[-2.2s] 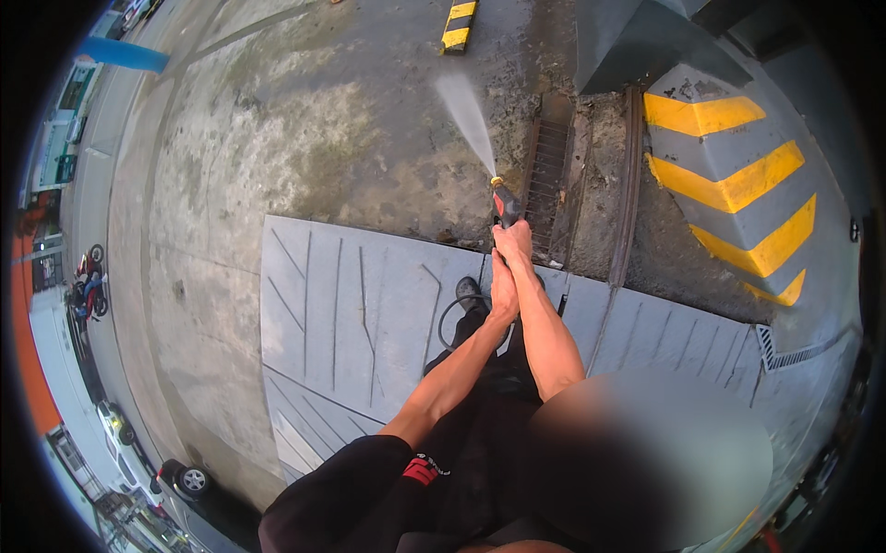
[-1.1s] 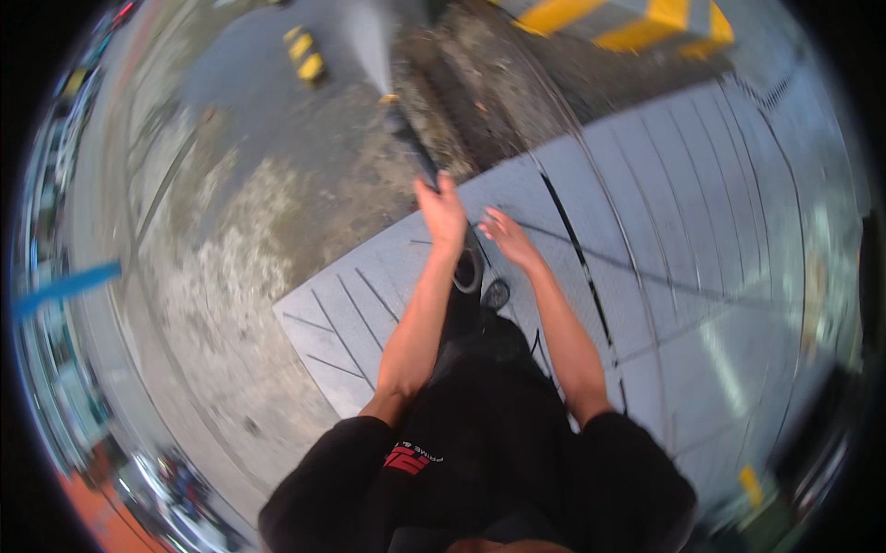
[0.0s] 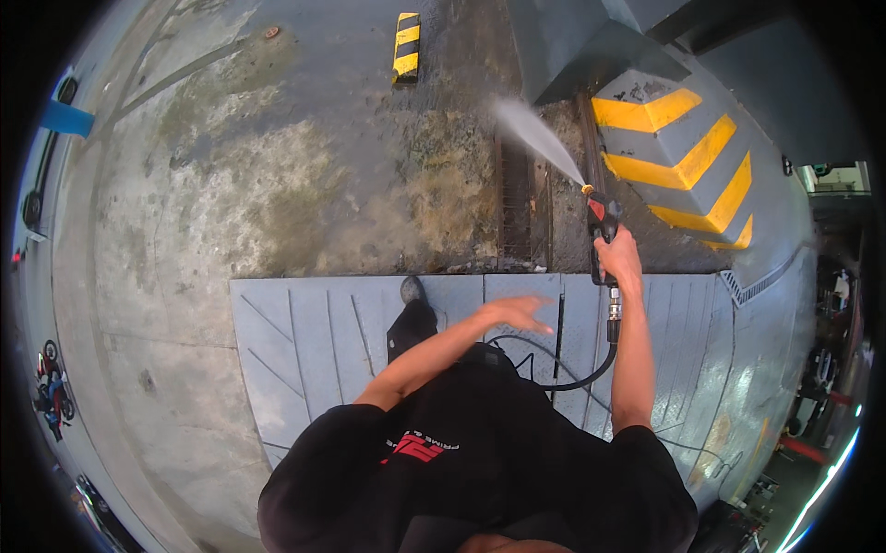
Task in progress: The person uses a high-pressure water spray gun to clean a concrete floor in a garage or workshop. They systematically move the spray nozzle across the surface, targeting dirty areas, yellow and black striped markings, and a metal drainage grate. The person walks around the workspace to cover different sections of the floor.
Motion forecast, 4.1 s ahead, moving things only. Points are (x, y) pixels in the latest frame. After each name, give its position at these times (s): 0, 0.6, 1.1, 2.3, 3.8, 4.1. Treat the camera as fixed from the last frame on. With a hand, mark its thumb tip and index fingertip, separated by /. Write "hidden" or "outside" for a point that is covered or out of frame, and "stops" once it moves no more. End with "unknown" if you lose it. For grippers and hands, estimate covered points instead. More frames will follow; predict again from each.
black and red spray gun: (604, 221) (672, 67) (646, 65) (570, 113) (530, 100) (529, 89)
black pressure hose: (579, 384) (637, 304) (649, 254) (505, 61) (497, 68) (497, 50)
left hand: (550, 333)/(551, 303) (566, 336)/(566, 335) (568, 211)/(566, 215) (486, 53)/(477, 58) (482, 54)/(476, 53) (482, 38)/(476, 37)
right hand: (600, 239)/(607, 234) (671, 88)/(676, 95) (654, 76)/(657, 73) (564, 121)/(571, 123) (530, 108)/(533, 109) (528, 97)/(531, 97)

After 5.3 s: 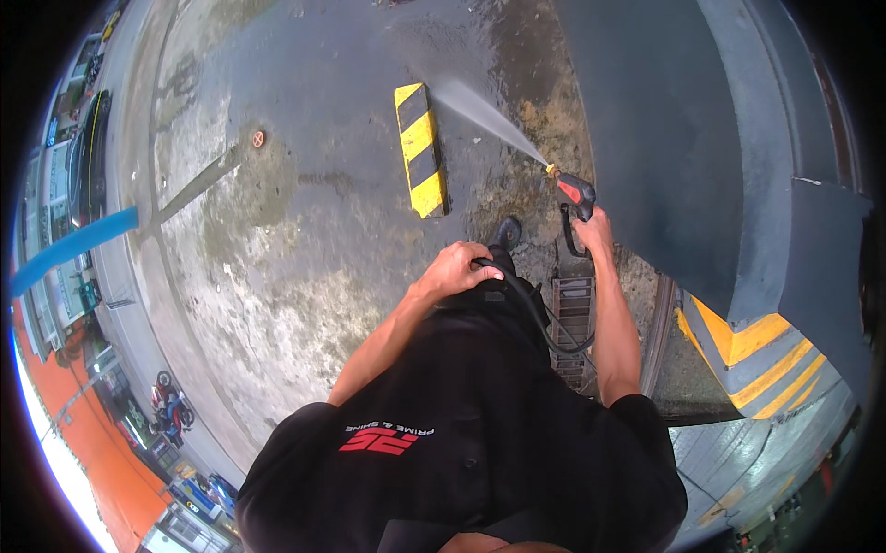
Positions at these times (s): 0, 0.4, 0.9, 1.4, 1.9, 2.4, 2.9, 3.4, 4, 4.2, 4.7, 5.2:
black and red spray gun: (577, 196) (608, 228) (633, 205) (634, 167) (616, 102) (607, 63) (584, 30) outside (560, 30) (573, 63) (523, 48) (520, 43)
black pressure hose: (537, 318) (559, 326) (564, 312) (563, 245) (543, 133) (572, 132) (609, 143) (614, 144) (599, 190) (612, 219) (600, 254) (594, 273)
left hand: (500, 276)/(487, 261) (528, 284)/(516, 266) (539, 274)/(526, 257) (529, 198)/(514, 194) (503, 111)/(491, 117) (525, 108)/(512, 111) (550, 126)/(533, 128) (559, 149)/(541, 153) (558, 191)/(541, 188) (561, 213)/(546, 207) (551, 264)/(537, 255) (543, 282)/(531, 272)
right hand: (578, 221)/(583, 211) (610, 243)/(619, 231) (630, 225)/(639, 213) (633, 186)/(638, 181) (620, 120)/(620, 116) (611, 80)/(612, 77) (595, 44)/(594, 41) (558, 4)/outside (575, 40)/(572, 35) (589, 76)/(587, 74) (545, 62)/(542, 56) (543, 55)/(537, 45)

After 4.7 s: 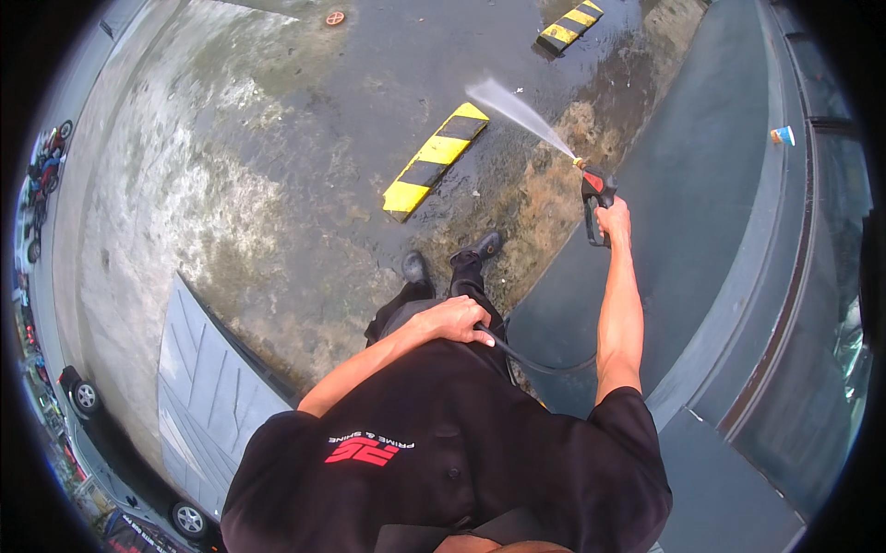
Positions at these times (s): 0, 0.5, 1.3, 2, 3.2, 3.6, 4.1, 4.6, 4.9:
black and red spray gun: (598, 189) (603, 187) (581, 258) (570, 345) (318, 352) (338, 313) (361, 254) (390, 232) (382, 288)
black pressure hose: (530, 364) (517, 373) (503, 405) (477, 436) (233, 417) (241, 392) (257, 360) (286, 343) (285, 370)
left hand: (493, 345)/(481, 328) (476, 352)/(467, 336) (472, 377)/(466, 356) (457, 403)/(452, 381) (203, 397)/(217, 398) (198, 385)/(212, 388) (208, 353)/(222, 356) (238, 316)/(246, 315) (255, 329)/(262, 324)
right hand: (601, 211)/(602, 205) (607, 209)/(609, 199) (582, 280)/(585, 273) (560, 358)/(565, 359) (304, 355)/(303, 359) (320, 314)/(321, 319) (344, 261)/(344, 266) (371, 244)/(377, 247) (368, 307)/(377, 303)

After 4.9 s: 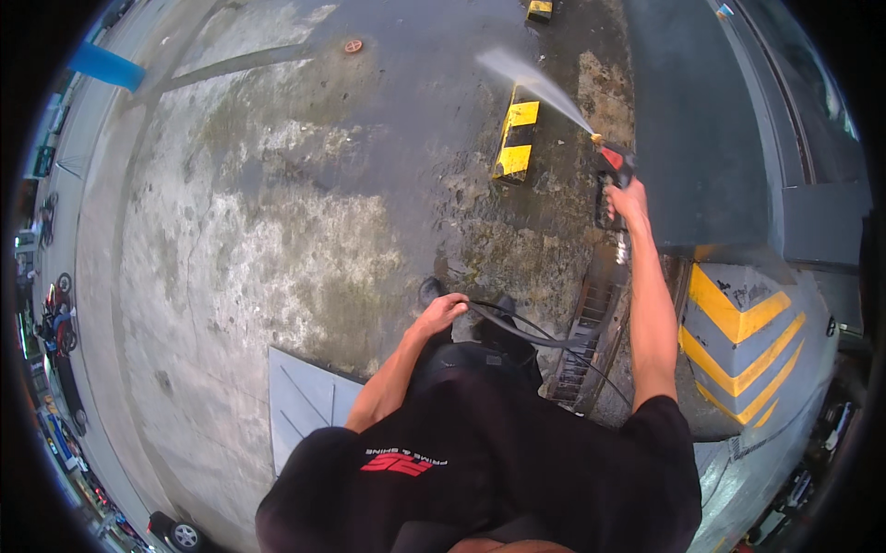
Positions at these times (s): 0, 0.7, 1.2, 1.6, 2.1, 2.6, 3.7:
black and red spray gun: (615, 167) (587, 417) (551, 429) (554, 402) (560, 362) (527, 296) (536, 188)
black pressure hose: (519, 332) (511, 485) (492, 491) (497, 478) (494, 464) (496, 429) (465, 277)
left hand: (466, 305)/(466, 301) (497, 445)/(497, 427) (478, 459)/(477, 445) (479, 449)/(477, 433) (470, 434)/(466, 418) (467, 399)/(462, 384) (440, 238)/(429, 234)
right hand: (609, 190)/(612, 186) (580, 432)/(583, 429) (550, 442)/(553, 438) (552, 422)/(557, 418) (558, 378)/(566, 372) (536, 317)/(547, 302) (541, 211)/(545, 206)

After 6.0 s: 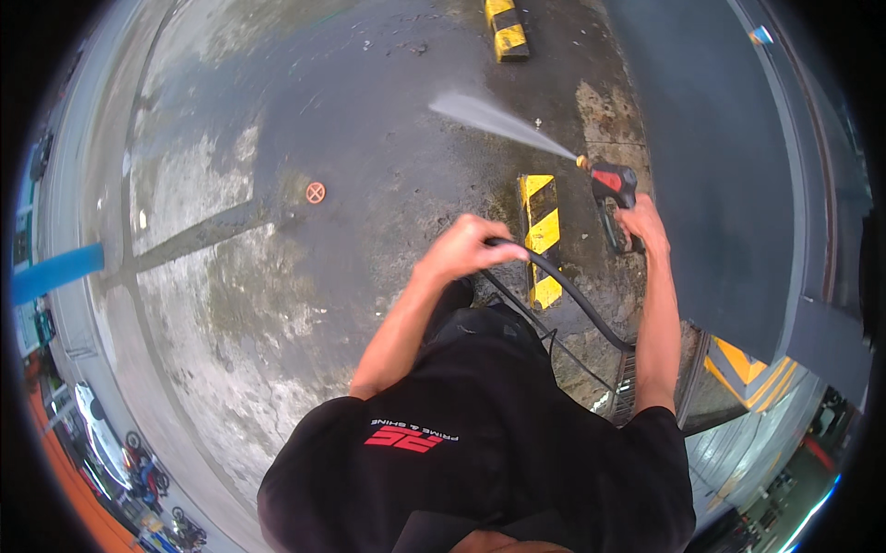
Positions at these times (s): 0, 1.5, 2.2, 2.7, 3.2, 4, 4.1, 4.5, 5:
black and red spray gun: (613, 187) (688, 189) (705, 182) (699, 138) (711, 107) (696, 48) (696, 45) (710, 87) (700, 130)
black pressure hose: (574, 294) (670, 274) (680, 191) (706, 159) (720, 140) (721, 97) (721, 95) (727, 108) (722, 120)
left hand: (523, 258)/(509, 248) (654, 254)/(637, 247) (662, 159)/(647, 160) (688, 134)/(670, 137) (707, 119)/(690, 125) (706, 83)/(689, 89) (705, 81)/(688, 87) (708, 90)/(693, 96) (709, 102)/(692, 106)
right hand: (622, 216)/(624, 215) (695, 204)/(697, 198) (707, 195)/(710, 195) (707, 148)/(709, 148) (711, 116)/(713, 116) (699, 57)/(700, 56) (699, 54)/(700, 53) (712, 93)/(713, 94) (705, 144)/(706, 142)

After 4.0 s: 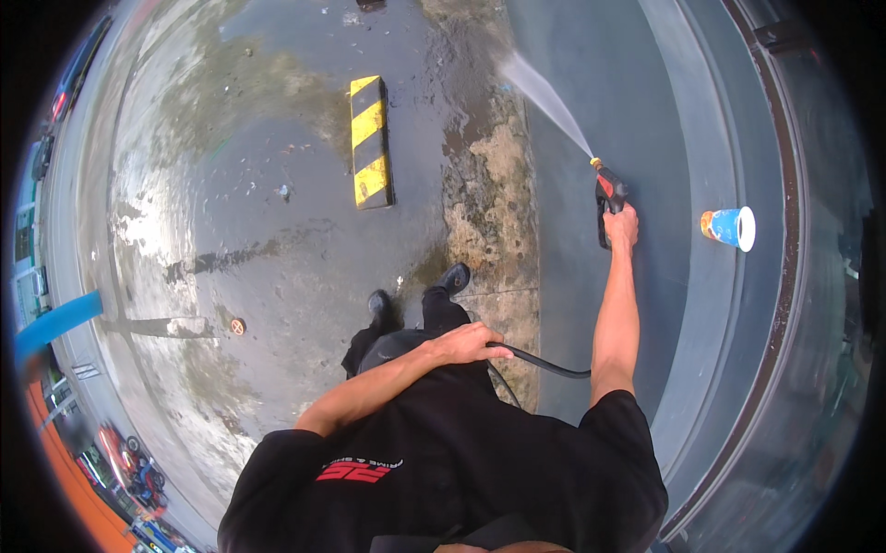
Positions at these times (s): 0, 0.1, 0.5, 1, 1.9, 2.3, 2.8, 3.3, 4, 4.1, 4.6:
black and red spray gun: (609, 192) (611, 187) (609, 264) (556, 341) (533, 244) (532, 202) (574, 296) (555, 278) (562, 265) (565, 261) (549, 245)
black pressure hose: (545, 365) (546, 361) (537, 391) (501, 419) (457, 427) (481, 411) (510, 417) (524, 407) (529, 398) (519, 406) (517, 389)
left hand: (511, 356)/(493, 349) (509, 354)/(492, 346) (505, 372)/(491, 362) (488, 398)/(478, 381) (427, 409)/(426, 393) (445, 399)/(443, 385) (490, 394)/(483, 378) (499, 379)/(489, 364) (505, 366)/(496, 352) (506, 366)/(497, 352) (502, 352)/(492, 340)
right hand: (607, 213)/(615, 205) (608, 209)/(616, 200) (606, 278)/(611, 275) (552, 363)/(556, 360) (529, 270)/(534, 266) (531, 227)/(537, 225) (574, 313)/(579, 309) (557, 296)/(562, 291) (562, 287)/(565, 283) (559, 286)/(563, 281) (546, 268)/(550, 266)

